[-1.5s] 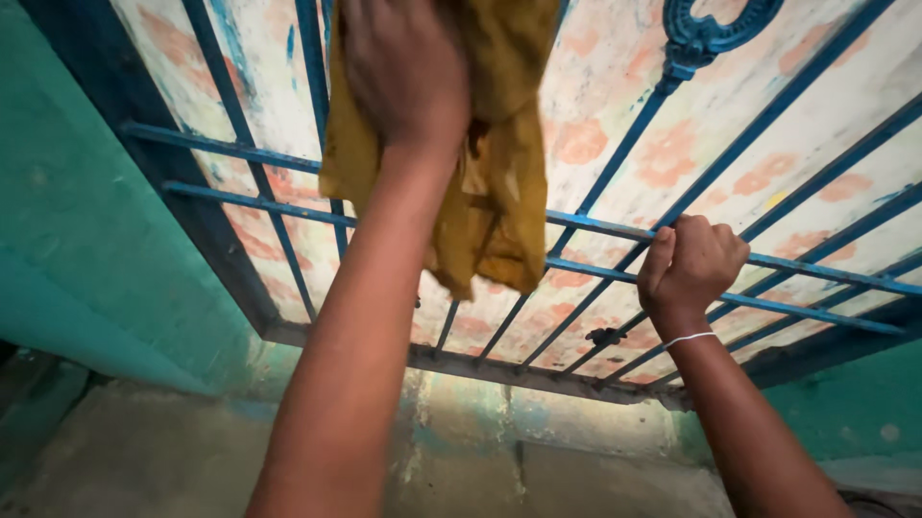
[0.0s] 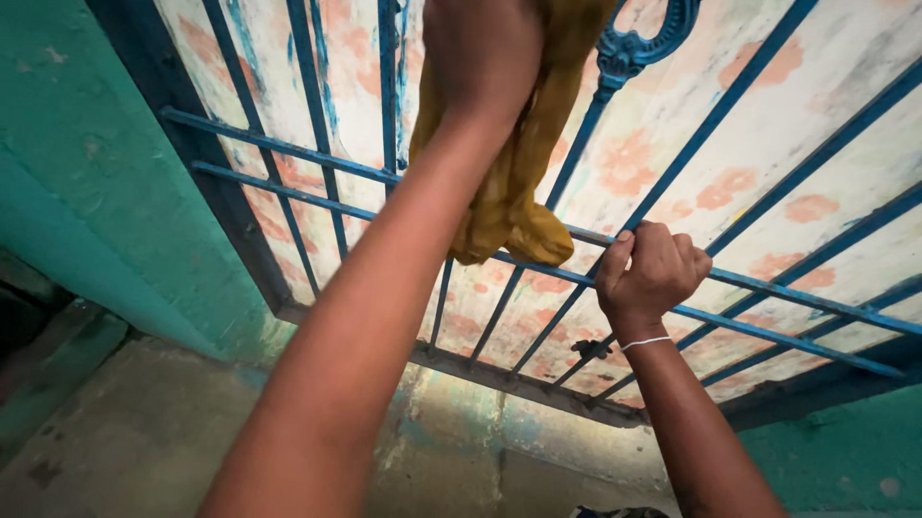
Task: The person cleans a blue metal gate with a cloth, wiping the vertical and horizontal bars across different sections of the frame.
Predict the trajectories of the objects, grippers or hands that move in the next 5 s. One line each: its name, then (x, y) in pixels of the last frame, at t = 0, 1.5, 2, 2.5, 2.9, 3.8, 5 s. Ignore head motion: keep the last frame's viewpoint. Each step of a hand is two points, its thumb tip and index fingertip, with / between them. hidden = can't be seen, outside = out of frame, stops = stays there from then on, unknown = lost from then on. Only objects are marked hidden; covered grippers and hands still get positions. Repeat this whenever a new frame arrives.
mustard yellow cloth: (521, 137) (557, 177) (241, 184) (235, 130) (241, 125) (381, 225) (277, 197)
left hand: outside (558, 158)/(554, 114) (121, 127)/(91, 121) (198, 103)/(143, 115) (191, 107)/(150, 103) (371, 223)/(340, 190) (287, 197)/(249, 192)

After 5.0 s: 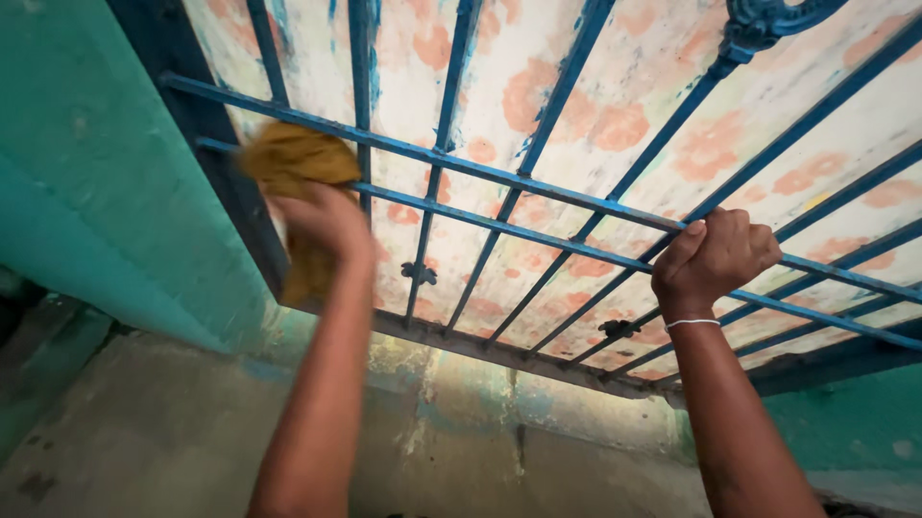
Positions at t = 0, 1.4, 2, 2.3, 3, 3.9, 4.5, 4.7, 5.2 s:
mustard yellow cloth: (298, 180) (333, 187) (280, 180) (243, 161) (371, 210) (391, 238) (648, 377) (824, 267) outside
left hand: (310, 180)/(266, 175) (329, 181)/(292, 176) (247, 167)/(198, 171) (259, 140)/(208, 136) (352, 207)/(305, 182) (426, 222)/(386, 199) (649, 348)/(675, 249) (609, 241)/(593, 159) outside
right hand: (700, 219)/(695, 230) (701, 218)/(699, 220) (704, 217)/(701, 225) (702, 217)/(701, 226) (695, 214)/(693, 224) (688, 213)/(694, 225) (689, 340)/(663, 300) outside outside

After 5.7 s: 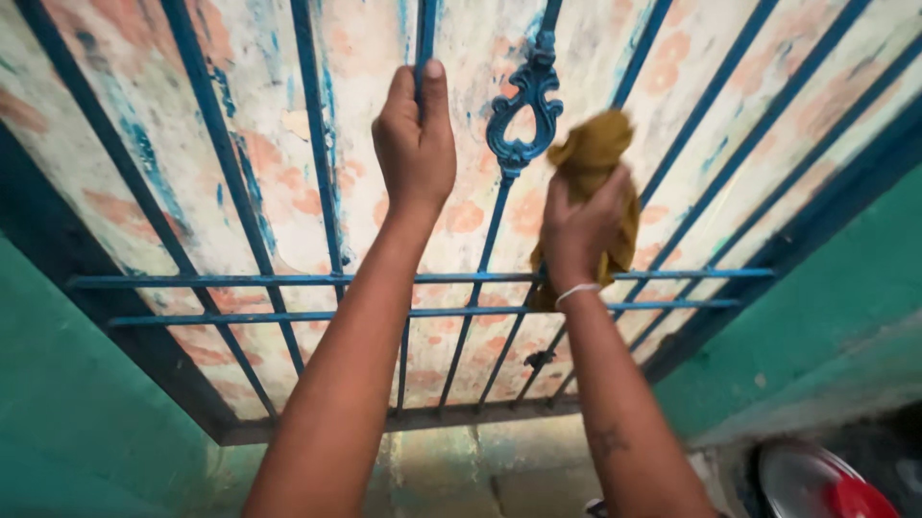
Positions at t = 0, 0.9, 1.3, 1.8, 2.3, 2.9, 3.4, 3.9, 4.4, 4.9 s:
mustard yellow cloth: (591, 180) (700, 102) (660, 180) (757, 163) (761, 129) (692, 231) (711, 233) (729, 235) (745, 237) (748, 195)
left hand: (434, 68)/(437, 108) (439, 68)/(437, 107) (434, 82)/(435, 93) (432, 156)/(436, 173) (430, 140)/(437, 169) (429, 142)/(431, 165) (426, 148)/(432, 172) (426, 153)/(434, 181) (426, 157)/(431, 180) (434, 146)/(432, 166)
right hand: (557, 175)/(608, 154) outside (641, 168)/(661, 155) (813, 121)/(860, 100) outside (674, 232)/(709, 211) unknown

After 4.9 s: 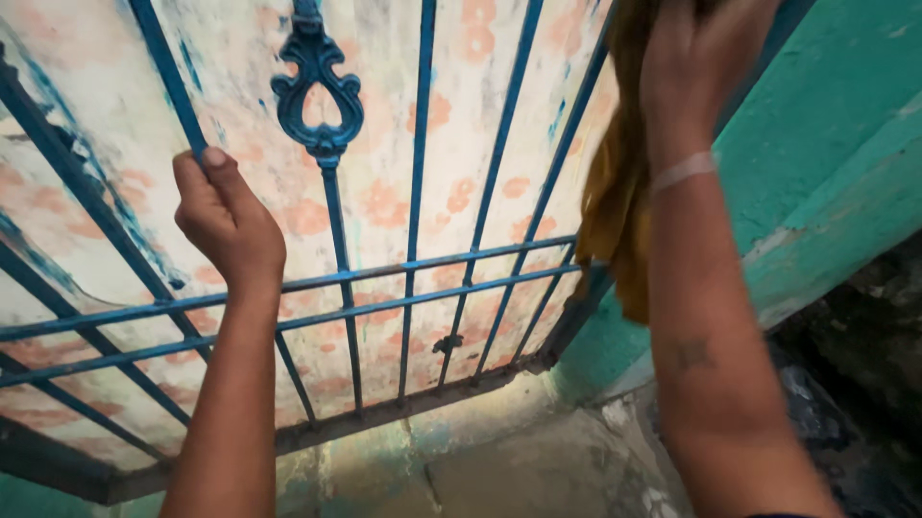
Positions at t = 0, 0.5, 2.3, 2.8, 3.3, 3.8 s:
mustard yellow cloth: (589, 158) (579, 108) hidden (471, 220) (447, 172) (417, 112)
left hand: (210, 150)/(227, 171) (201, 145)/(226, 172) (198, 147)/(224, 167) (198, 149)/(219, 161) (196, 160)/(222, 172) (192, 154)/(219, 171)

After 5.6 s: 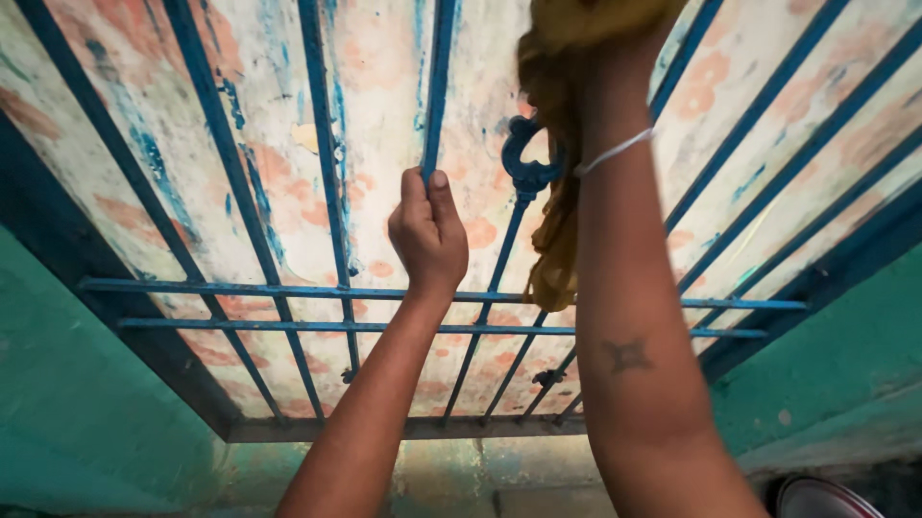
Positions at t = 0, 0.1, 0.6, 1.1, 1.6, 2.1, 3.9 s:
mustard yellow cloth: (562, 122) (537, 90) (498, 259) (522, 165) (547, 170) (513, 248) (495, 164)
left hand: (439, 172)/(442, 184) (438, 173)/(442, 185) (435, 176)/(433, 175) (430, 172)/(431, 177) (436, 173)/(435, 176) (437, 174)/(437, 179) outside
right hand: outside (558, 17)/outside (520, 271)/(534, 236) (533, 102)/(555, 62) (569, 115)/(600, 102) (514, 220)/(541, 198) (559, 242)/(573, 268)

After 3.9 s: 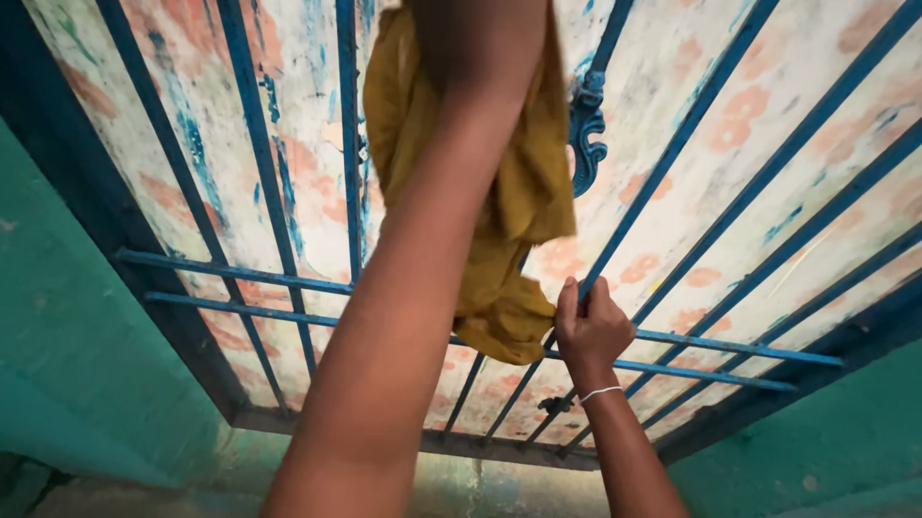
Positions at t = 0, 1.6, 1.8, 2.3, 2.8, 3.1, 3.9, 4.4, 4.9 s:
mustard yellow cloth: (511, 194) (422, 239) (411, 252) (392, 326) (369, 261) (346, 251) (273, 305) (293, 309) (330, 334)
left hand: outside (372, 19)/(354, 14) (372, 78)/(322, 30) (324, 239)/(313, 209) outside (241, 44)/(211, 1) (96, 96)/(33, 54) (147, 150)/(104, 119) (217, 279)/(196, 258)
right hand: (570, 277)/(581, 305) (558, 285)/(572, 300) (558, 284)/(570, 296) (560, 290)/(571, 300) (558, 285)/(570, 295) (559, 279)/(571, 291) (563, 284)/(574, 294) (557, 280)/(568, 290) (526, 329)/(561, 301)

